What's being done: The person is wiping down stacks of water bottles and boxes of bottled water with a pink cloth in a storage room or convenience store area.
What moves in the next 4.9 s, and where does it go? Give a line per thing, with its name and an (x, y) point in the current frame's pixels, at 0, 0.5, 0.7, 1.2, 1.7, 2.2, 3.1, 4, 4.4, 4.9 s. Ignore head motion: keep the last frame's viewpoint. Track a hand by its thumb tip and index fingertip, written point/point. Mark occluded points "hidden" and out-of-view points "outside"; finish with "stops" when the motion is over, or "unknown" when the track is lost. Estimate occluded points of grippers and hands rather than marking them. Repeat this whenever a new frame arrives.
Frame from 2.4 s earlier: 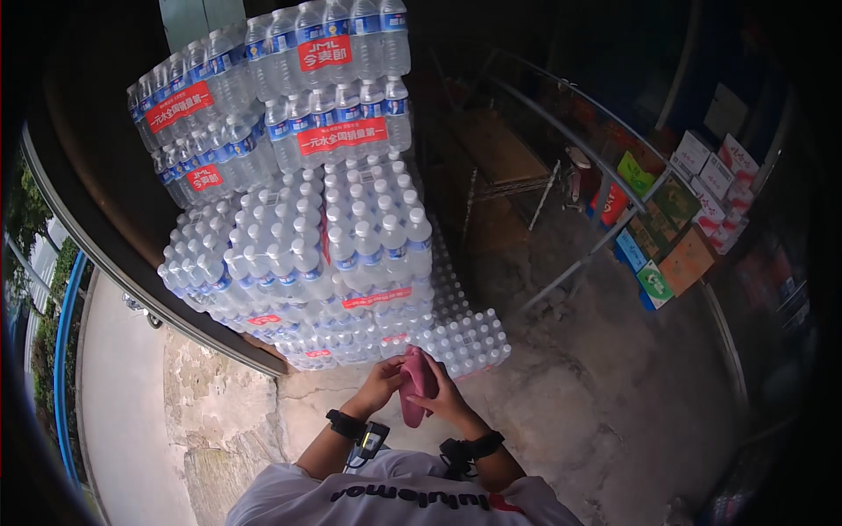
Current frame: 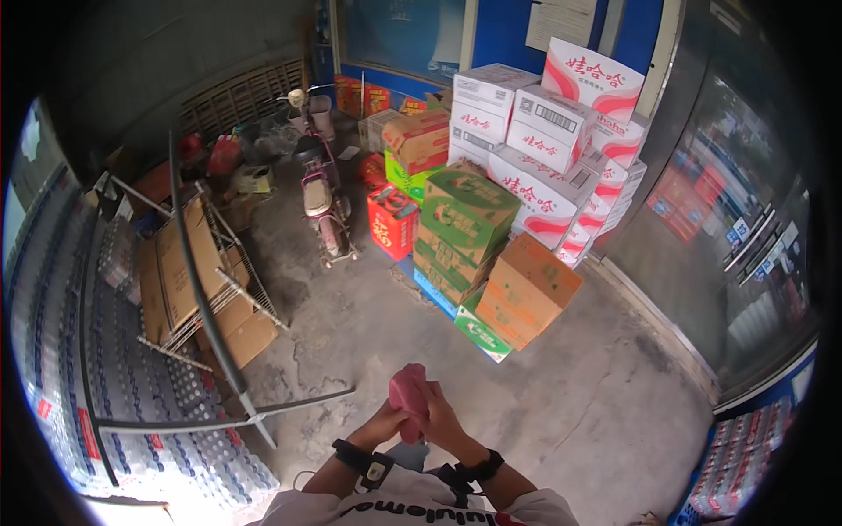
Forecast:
pink cloth: (409, 397) (471, 302) (483, 251) (472, 201) (466, 191) (470, 206) (472, 209) (480, 219) (488, 220) (475, 229)
left hand: (414, 415)/(416, 388) (445, 308)/(441, 301) (458, 248)/(454, 248) (467, 220)/(468, 205) (468, 205)/(470, 192) (464, 227)/(472, 215) (489, 236)/(492, 227) (498, 242)/(498, 235) (499, 238)/(506, 232) (492, 249)/(499, 238)
right hand: (407, 417)/(419, 381) (502, 304)/(497, 293) (513, 248)/(508, 239) (495, 219)/(494, 201) (475, 208)/(478, 194) (477, 230)/(481, 221) (500, 228)/(500, 225) (497, 245)/(497, 243) (504, 238)/(505, 233) (479, 259)/(482, 254)

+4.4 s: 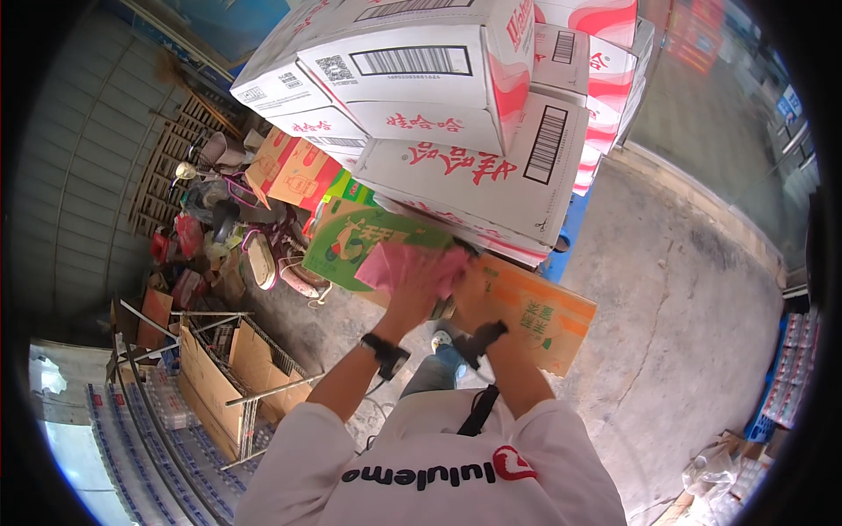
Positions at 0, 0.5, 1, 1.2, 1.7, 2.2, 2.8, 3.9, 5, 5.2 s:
pink cloth: (410, 267) (401, 282) (407, 269) (398, 285) (512, 278) (507, 310) (539, 328) (547, 333) (502, 293) (520, 330)
left hand: (434, 296)/(443, 278) (432, 315)/(436, 291) (436, 301)/(444, 267) (422, 315)/(431, 286) (487, 307)/(498, 280) (495, 333)/(497, 305) (527, 348)/(536, 325) (527, 352)/(548, 330) (464, 323)/(476, 295) (475, 355)/(497, 338)
right hand: (449, 274)/(449, 260) (428, 313)/(431, 298) (444, 277)/(445, 263) (439, 308)/(439, 296) (529, 301)/(526, 289) (500, 341)/(500, 312) (535, 358)/(536, 336) (545, 370)/(545, 344) (480, 326)/(481, 308) (515, 359)/(504, 345)

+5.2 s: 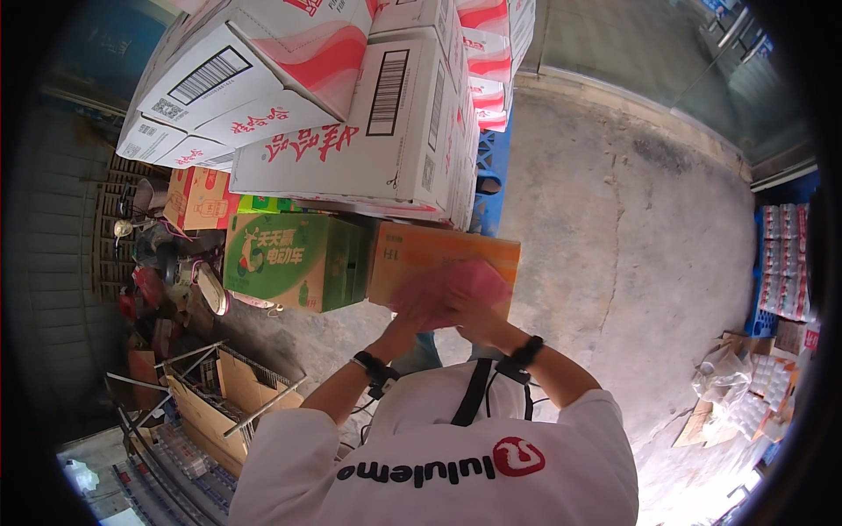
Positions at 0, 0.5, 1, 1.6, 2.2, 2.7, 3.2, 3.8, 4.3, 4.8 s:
pink cloth: (453, 289) (475, 302) (445, 315) (257, 368) (221, 312) (176, 248) (168, 168) (209, 155) (203, 170) (208, 150)
left hand: (414, 324)/(431, 302) (462, 322)/(481, 300) (429, 318)/(439, 304) (251, 375)/(245, 354) (224, 331)/(218, 311) (168, 254)/(167, 242) (164, 179)/(162, 165) (203, 175)/(206, 155) (200, 194)/(205, 177) (207, 181)/(211, 164)
right hand: (452, 321)/(437, 309) (487, 323)/(481, 314) (458, 316)/(440, 311) (273, 363)/(255, 345) (219, 297)/(215, 286) (186, 245)/(181, 236) (180, 176)/(174, 168) (211, 177)/(211, 155) (198, 194)/(202, 169) (208, 181)/(211, 155)

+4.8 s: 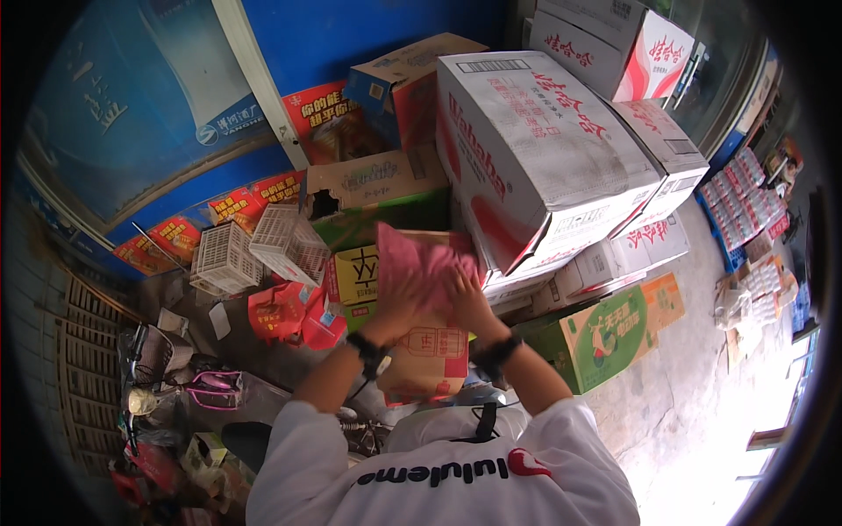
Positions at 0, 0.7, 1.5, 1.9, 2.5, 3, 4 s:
pink cloth: (425, 268) (426, 245) (422, 250) (412, 345) (417, 322) (429, 296) (429, 327)
left hand: (422, 312)/(429, 287) (428, 282)/(429, 249) (418, 290)/(425, 268) (414, 393)/(421, 371) (436, 380)/(436, 358) (443, 313)/(445, 286) (437, 383)/(440, 350)
right hand: (437, 311)/(442, 274) (434, 278)/(443, 249) (434, 294)/(446, 261) (443, 390)/(443, 354) (433, 353)/(433, 337) (424, 294)/(427, 278) (449, 369)/(443, 353)

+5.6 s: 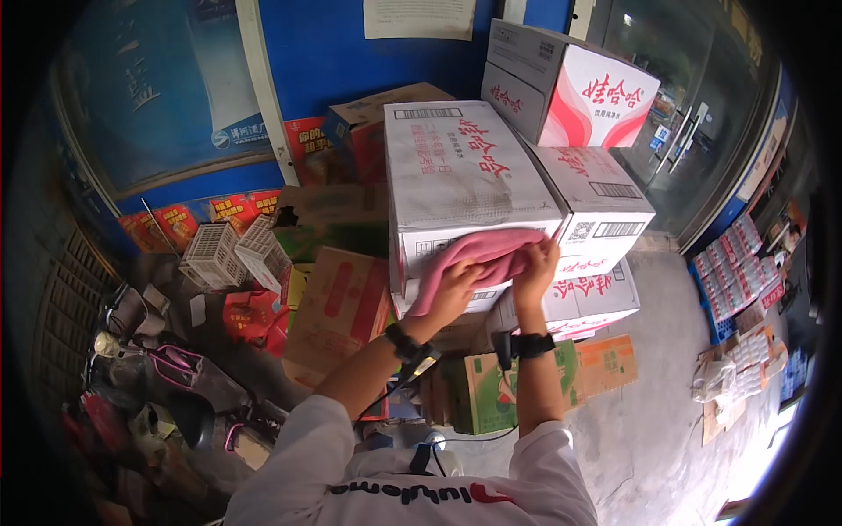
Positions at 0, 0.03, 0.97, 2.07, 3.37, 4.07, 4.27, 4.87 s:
pink cloth: (476, 256) (471, 259) (436, 276) (455, 279) (532, 289) (581, 237) (575, 255) (562, 275)
left hand: (469, 282)/(478, 269) (453, 286)/(463, 271) (436, 299)/(440, 282) (424, 296)/(429, 285) (491, 303)/(488, 290) (556, 246)/(564, 233) (557, 261)/(564, 249) (544, 277)/(548, 270)
right hand: (522, 254)/(523, 247) (510, 259)/(510, 252) (468, 282)/(469, 272) (483, 290)/(483, 279) (561, 273)/(565, 261) (606, 243)/(605, 235) (594, 260)/(594, 252) (583, 276)/(583, 265)

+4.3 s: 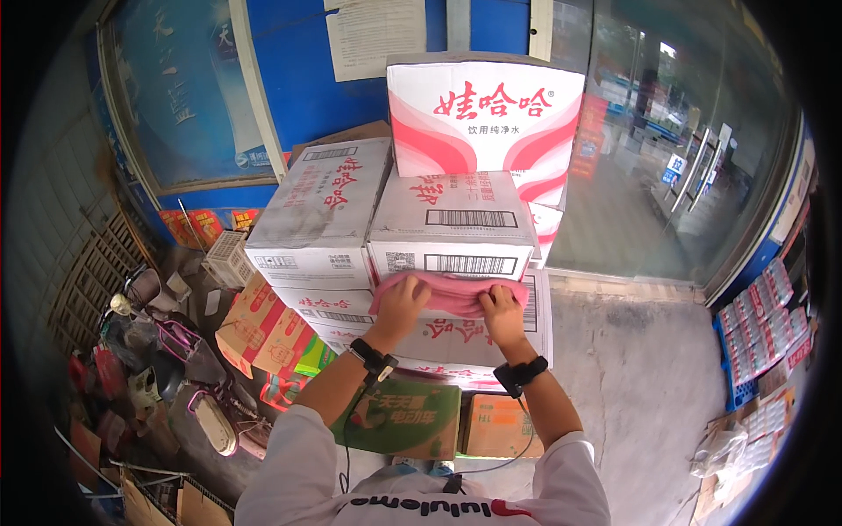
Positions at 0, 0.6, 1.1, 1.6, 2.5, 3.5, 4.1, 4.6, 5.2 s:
pink cloth: (450, 293) (448, 314) (445, 332) (425, 343) (434, 340) (482, 352) (501, 346) (504, 328) (503, 299)
left hand: (421, 295)/(427, 283) (421, 312)/(425, 305) (414, 341)/(419, 335) (397, 361)/(414, 346) (410, 355)/(426, 343) (460, 349)/(473, 340) (491, 386)/(507, 364) (513, 362)/(518, 338) (526, 333)/(529, 311)
right hand: (486, 303)/(485, 293) (485, 320)/(484, 308) (487, 341)/(484, 336) (436, 362)/(429, 337) (443, 360)/(443, 339) (538, 350)/(540, 346) (520, 366)/(525, 347) (520, 336)/(512, 316) (505, 307)/(498, 289)

